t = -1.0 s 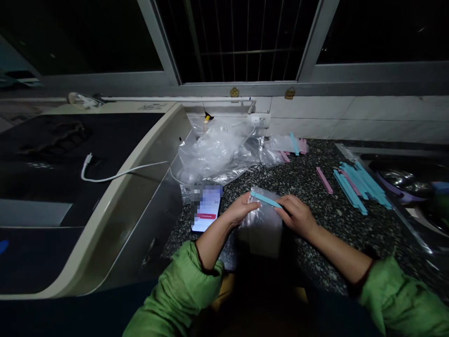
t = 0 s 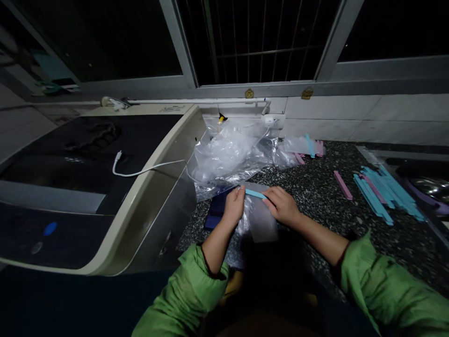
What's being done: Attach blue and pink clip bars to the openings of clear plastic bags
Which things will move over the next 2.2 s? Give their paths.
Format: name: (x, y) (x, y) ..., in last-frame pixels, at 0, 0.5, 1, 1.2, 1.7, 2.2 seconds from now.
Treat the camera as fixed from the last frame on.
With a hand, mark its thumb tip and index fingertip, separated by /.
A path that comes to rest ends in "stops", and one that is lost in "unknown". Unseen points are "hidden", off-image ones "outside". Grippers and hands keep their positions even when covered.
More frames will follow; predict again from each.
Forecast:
folded clear plastic bag: (260, 213) (265, 218) (284, 218) (283, 219) stops
blue hinged clip bar: (257, 195) (264, 196) (283, 196) stops
left hand: (245, 185)/(243, 198) (249, 185)/(253, 199) (270, 182)/(270, 201) (268, 183)/(268, 203) (264, 184)/(268, 201) (264, 184)/(269, 200)
right hand: (263, 198)/(259, 194) (270, 199)/(268, 197) (291, 201)/(287, 199) stops

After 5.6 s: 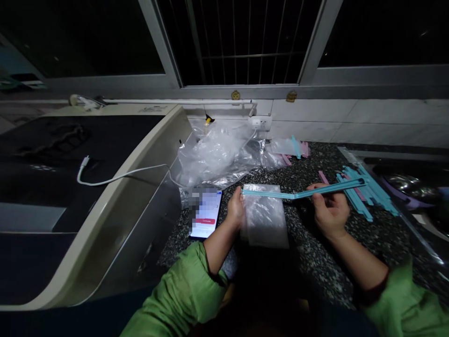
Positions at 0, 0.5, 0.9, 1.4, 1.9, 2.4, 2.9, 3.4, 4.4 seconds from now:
blue hinged clip bar: (295, 196) (298, 195) (298, 194) (296, 198) (300, 202) (298, 205) (315, 201) (313, 199) (302, 208)
right hand: (313, 192)/(313, 188) (318, 192)/(316, 189) (319, 193)/(317, 191) (311, 196)/(311, 193) (289, 204)/(290, 198) (289, 205)/(289, 203) (301, 198)/(301, 196) (301, 196)/(300, 195) (291, 206)/(292, 207)

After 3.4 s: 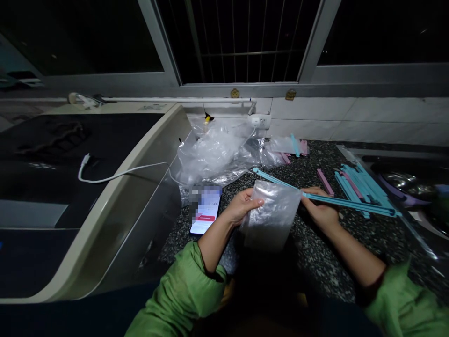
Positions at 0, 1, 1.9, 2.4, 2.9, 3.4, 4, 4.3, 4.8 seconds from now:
folded clear plastic bag: (272, 215) (268, 217) (264, 218) (265, 219) (267, 223) (269, 227) (257, 228) (239, 222) (249, 230)
blue hinged clip bar: (311, 197) (300, 205) (294, 203) (295, 204) (296, 210) (300, 211) (275, 199) (244, 194) (252, 200)
left hand: (265, 201)/(264, 196) (262, 196)/(259, 202) (258, 191)/(257, 195) (259, 191)/(257, 197) (263, 194)/(255, 206) (266, 197)/(258, 210) (255, 197)/(245, 212) (230, 195)/(225, 210) (245, 200)/(236, 215)
right hand: (299, 194)/(299, 193) (289, 204)/(290, 204) (294, 205)/(294, 200) (316, 203)/(314, 200) (309, 208)/(309, 205) (299, 213)/(301, 209) (275, 207)/(273, 202) (250, 202)/(246, 198) (259, 207)/(254, 202)

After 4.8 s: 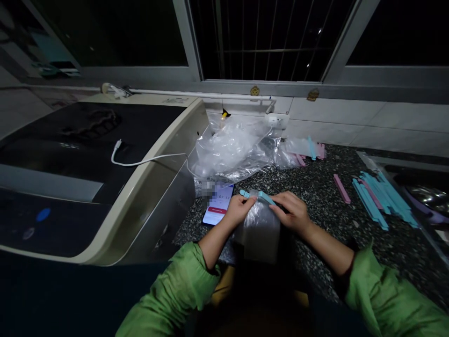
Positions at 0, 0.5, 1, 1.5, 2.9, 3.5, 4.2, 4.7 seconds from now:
folded clear plastic bag: (260, 227) (268, 235) (269, 236) (270, 235) (272, 234) (274, 230) (279, 211) (286, 207)
blue hinged clip bar: (265, 198) (269, 204) (268, 205) (266, 204) (272, 207) (275, 203) (284, 191) (292, 186)
left hand: (258, 197)/(247, 211) (266, 202)/(254, 214) (264, 204)/(255, 213) (266, 206)/(260, 212) (267, 203)/(259, 210) (272, 206)/(266, 210) (272, 208)/(259, 215) (271, 209)/(258, 217)
right hand: (271, 205)/(267, 200) (276, 211)/(272, 206) (274, 211)/(269, 206) (273, 210)/(268, 206) (274, 213)/(275, 213) (278, 207)/(278, 208) (289, 196)/(289, 196) (295, 192)/(295, 191)

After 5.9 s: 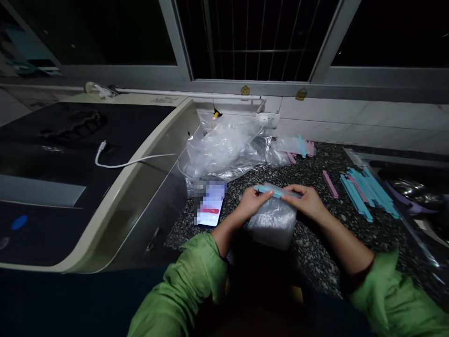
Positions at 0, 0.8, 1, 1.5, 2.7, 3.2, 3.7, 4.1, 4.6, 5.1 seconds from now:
folded clear plastic bag: (272, 219) (267, 198) (267, 199) (271, 207) (293, 152) (304, 138) (299, 143) stops
blue hinged clip bar: (274, 192) (261, 178) (262, 179) (270, 188) (308, 146) (317, 140) (313, 145) stops
loose clear plastic bag: hidden hidden hidden hidden hidden hidden hidden hidden (225, 145) (233, 147)
left hand: (276, 191)/(270, 193) (253, 178)/(253, 178) (253, 178)/(253, 178) (265, 185)/(262, 186) (293, 166)/(278, 153) (295, 157)/(291, 140) (295, 162)/(297, 149) (275, 163)/(271, 152) (245, 174)/(234, 160) (249, 174)/(240, 162)
right hand: (280, 195)/(280, 192) (278, 204)/(279, 207) (279, 206)/(281, 211) (290, 192)/(288, 185) (309, 160)/(310, 160) (313, 151)/(315, 154) (313, 150)/(316, 154) (294, 145)/(293, 146) (226, 148)/(231, 152) (241, 138)/(243, 143)

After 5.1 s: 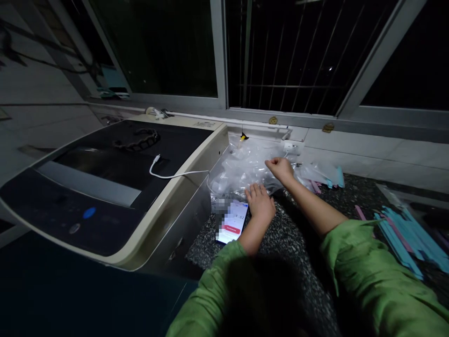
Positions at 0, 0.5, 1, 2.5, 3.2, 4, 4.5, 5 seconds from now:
loose clear plastic bag: (258, 169) (302, 179) (312, 193) (309, 205) (307, 203) (305, 208) (295, 206) (306, 202)
left hand: (271, 198)/(263, 184) (285, 195)/(280, 184) (291, 200)/(287, 198) (292, 213)/(288, 209) (290, 202)/(288, 207) (272, 192)/(269, 196) (267, 190)/(264, 196) (285, 236)/(286, 228)
right hand: (267, 162)/(268, 167) (337, 184)/(334, 187) (348, 218)/(345, 219) (334, 205)/(328, 206) (337, 205)/(335, 210) (361, 200)/(355, 203) (319, 235)/(316, 232) (333, 224)/(334, 229)

